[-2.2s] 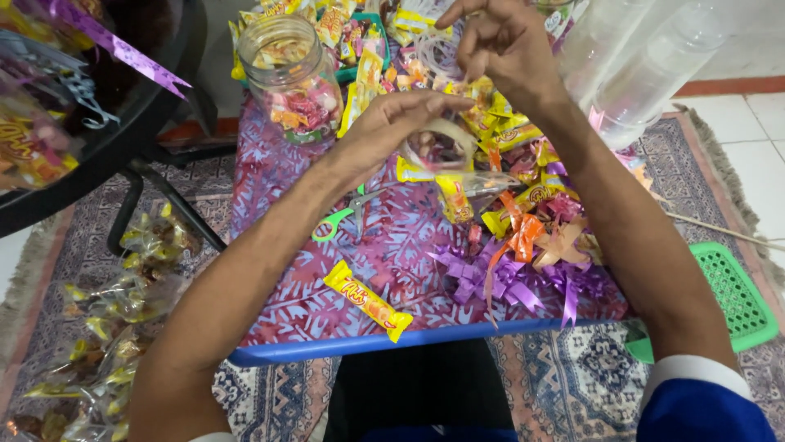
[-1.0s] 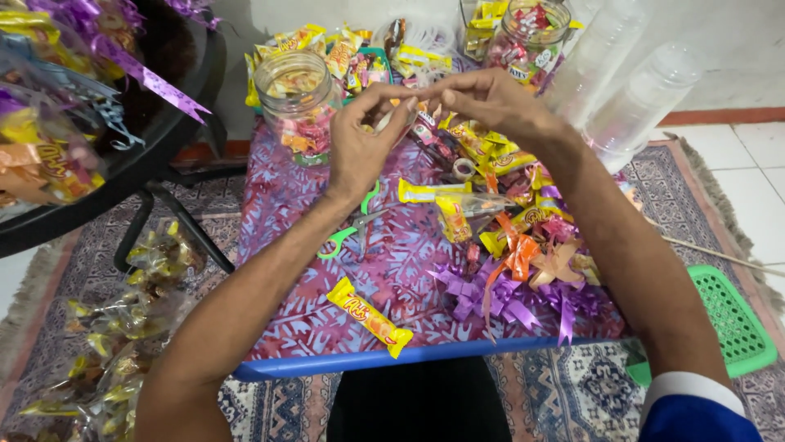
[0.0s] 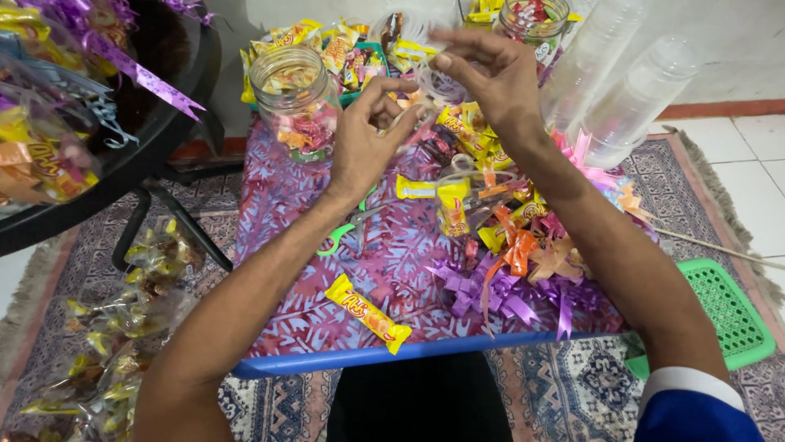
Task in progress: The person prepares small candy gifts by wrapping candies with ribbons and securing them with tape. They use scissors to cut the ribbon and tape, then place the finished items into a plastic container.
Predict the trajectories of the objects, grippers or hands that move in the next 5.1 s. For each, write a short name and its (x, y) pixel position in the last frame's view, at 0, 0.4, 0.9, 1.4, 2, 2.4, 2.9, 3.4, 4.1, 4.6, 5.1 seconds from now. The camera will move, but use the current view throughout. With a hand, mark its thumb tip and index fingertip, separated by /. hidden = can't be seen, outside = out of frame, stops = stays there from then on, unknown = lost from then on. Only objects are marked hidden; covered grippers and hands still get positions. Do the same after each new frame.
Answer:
roll of tape: (415, 120) (431, 130) (417, 141) (412, 143) (411, 149) (412, 154) (415, 148) (413, 149) (413, 149) stops
green-handled scissors: (353, 221) (353, 221) (353, 221) (350, 221) (380, 250) (380, 254) (388, 249) (373, 237) (358, 124) (376, 116) (377, 110)
left hand: (423, 110)/(413, 89) (400, 97)/(377, 71) (346, 250)/(347, 212) (333, 242)/(334, 218) (359, 239)/(370, 233) (371, 277)/(394, 230) (365, 264)/(392, 232) (347, 253)/(364, 229) (337, 168)/(351, 99) (346, 134)/(373, 97) (344, 127)/(372, 91)
right hand: (433, 59)/(433, 34) (432, 56)/(437, 48) (426, 66)/(428, 63) (411, 85)/(413, 83) (409, 90)/(410, 88) (411, 89)/(413, 88) (415, 82)/(418, 76) (414, 84)/(417, 80) stops

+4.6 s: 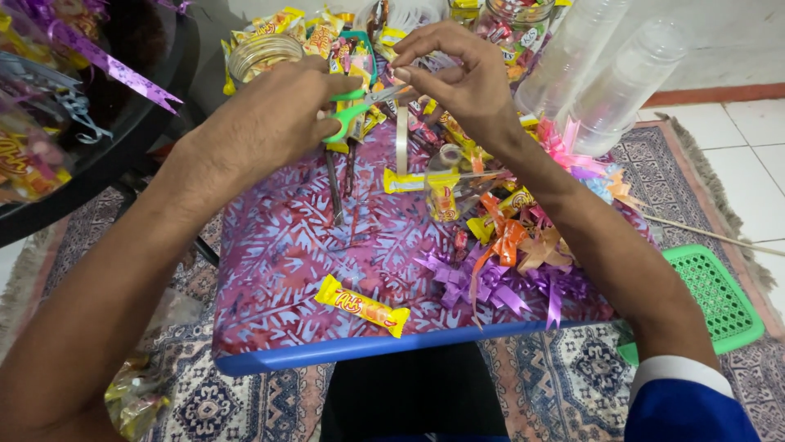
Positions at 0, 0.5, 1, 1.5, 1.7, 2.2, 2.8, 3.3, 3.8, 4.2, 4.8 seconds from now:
roll of tape: (402, 140) (405, 143) (407, 140) (407, 146) (404, 148) (397, 124) (361, 132) (321, 113) (315, 116) stops
green-handled scissors: (362, 104) (362, 98) (331, 159) (348, 207) stops
clear plastic ring: hidden hidden hidden hidden hidden hidden (463, 182) (422, 208) (381, 233) (381, 233) (386, 183)
left hand: (332, 124)/(359, 85) (330, 117)/(358, 79) (327, 168)/(320, 156) (403, 123)/(395, 91) (415, 114)/(404, 98) (400, 66)/(393, 65) (353, 36)/(347, 48) (275, 45)/(268, 54) (271, 79)/(284, 75) (362, 118)/(342, 119) (379, 179)/(370, 178)
right hand: (399, 69)/(397, 65) (400, 69)/(398, 67) (412, 49)/(414, 47) (409, 55)/(412, 53) (411, 54)/(415, 52) (409, 102)/(410, 44) (406, 106)/(419, 27) (411, 77)/(425, 14) (414, 77)/(419, 24) (440, 31)/outside (472, 27)/outside

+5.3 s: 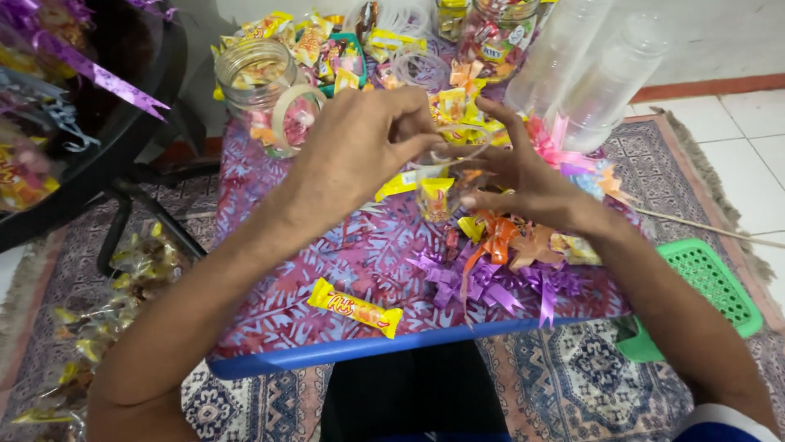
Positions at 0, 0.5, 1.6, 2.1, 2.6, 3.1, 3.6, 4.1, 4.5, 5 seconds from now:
clear plastic ring: (456, 142) (443, 147) (441, 166) (432, 170) (446, 174) (422, 167) (439, 183) (438, 173) (437, 170) (450, 171)
left hand: (439, 147)/(428, 146) (424, 150)/(428, 140) (436, 184)/(418, 154) (431, 177)/(419, 171) (435, 183)/(427, 173) (427, 175)/(417, 172) (433, 191)/(431, 182) (432, 184)/(417, 165) (430, 180)/(432, 171) (438, 195)/(438, 178)
right hand: (468, 204)/(470, 111) (450, 204)/(468, 115) (446, 185)/(467, 116) (446, 190)/(460, 121) (448, 184)/(459, 131) (463, 185)/(460, 128) (452, 185)/(458, 133) (450, 183)/(467, 134) (451, 182)/(469, 133) (463, 178)/(482, 128)

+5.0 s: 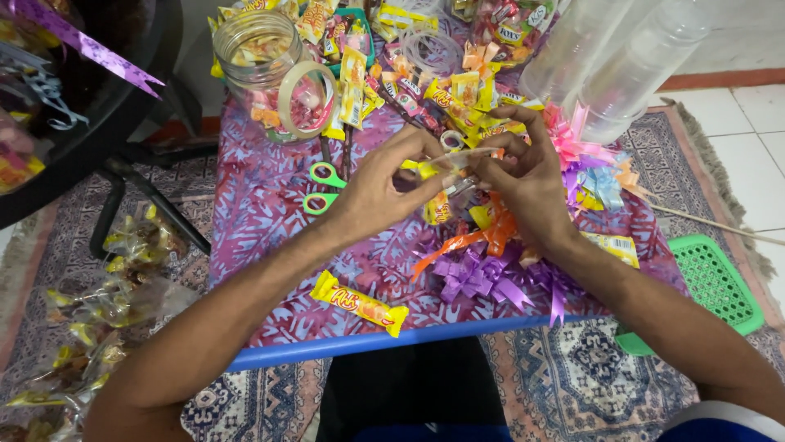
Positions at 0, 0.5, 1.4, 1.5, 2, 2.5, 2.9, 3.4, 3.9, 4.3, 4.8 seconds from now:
clear plastic ring: (460, 158) (454, 155) (455, 147) (458, 151) (465, 157) (459, 162) (458, 159) (457, 162) (449, 141) (447, 139) (440, 137)
yellow candy packet in clear plastic: (435, 203) (429, 197) (435, 198) (435, 198) (437, 211) (437, 210) (437, 210) (442, 212) (414, 177) (411, 174) (409, 172)
left hand: (448, 183)/(449, 165) (448, 191)/(446, 160) (449, 185)/(448, 168) (450, 186)/(450, 170) (452, 199)/(454, 176) (456, 195)/(455, 185) (456, 190)/(451, 180) (454, 194)/(455, 172) (444, 174)/(445, 132) (439, 169)/(439, 130) (436, 166)/(439, 135)
right hand: (473, 166)/(495, 113) (479, 173)/(498, 108) (503, 180)/(516, 79) (503, 175)/(516, 82) (500, 172)/(506, 108) (491, 165)/(501, 95) (492, 161)/(509, 84) (490, 162)/(514, 84) (522, 123)/(529, 95) (506, 134)/(510, 127) (495, 146)/(499, 129)

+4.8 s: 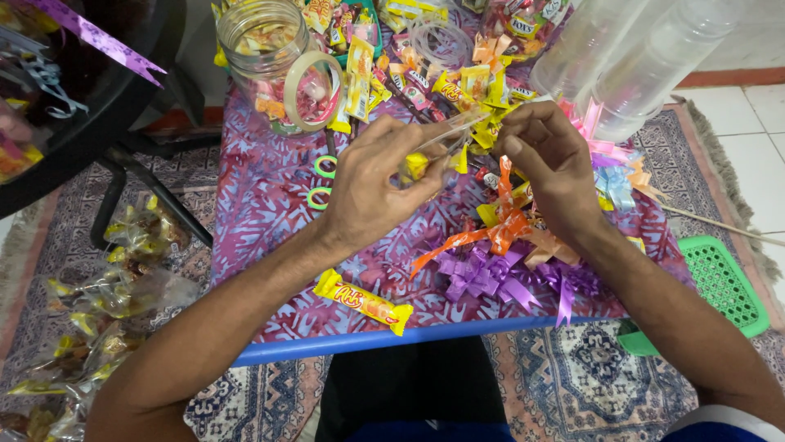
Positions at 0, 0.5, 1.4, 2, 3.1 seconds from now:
clear plastic ring: (449, 131) (454, 139) (470, 157) (470, 164) (465, 152)
yellow candy packet in clear plastic: (418, 167) (419, 171) hidden hidden (424, 182)
left hand: (444, 161)/(448, 129) (442, 161)/(456, 131) (454, 176)/(457, 170) (458, 186)/(454, 176) (452, 176)/(463, 148)
right hand: (505, 142)/(510, 123) (499, 150)/(501, 150) (484, 155)/(509, 126) (485, 153)/(510, 129) (479, 155)/(491, 130)

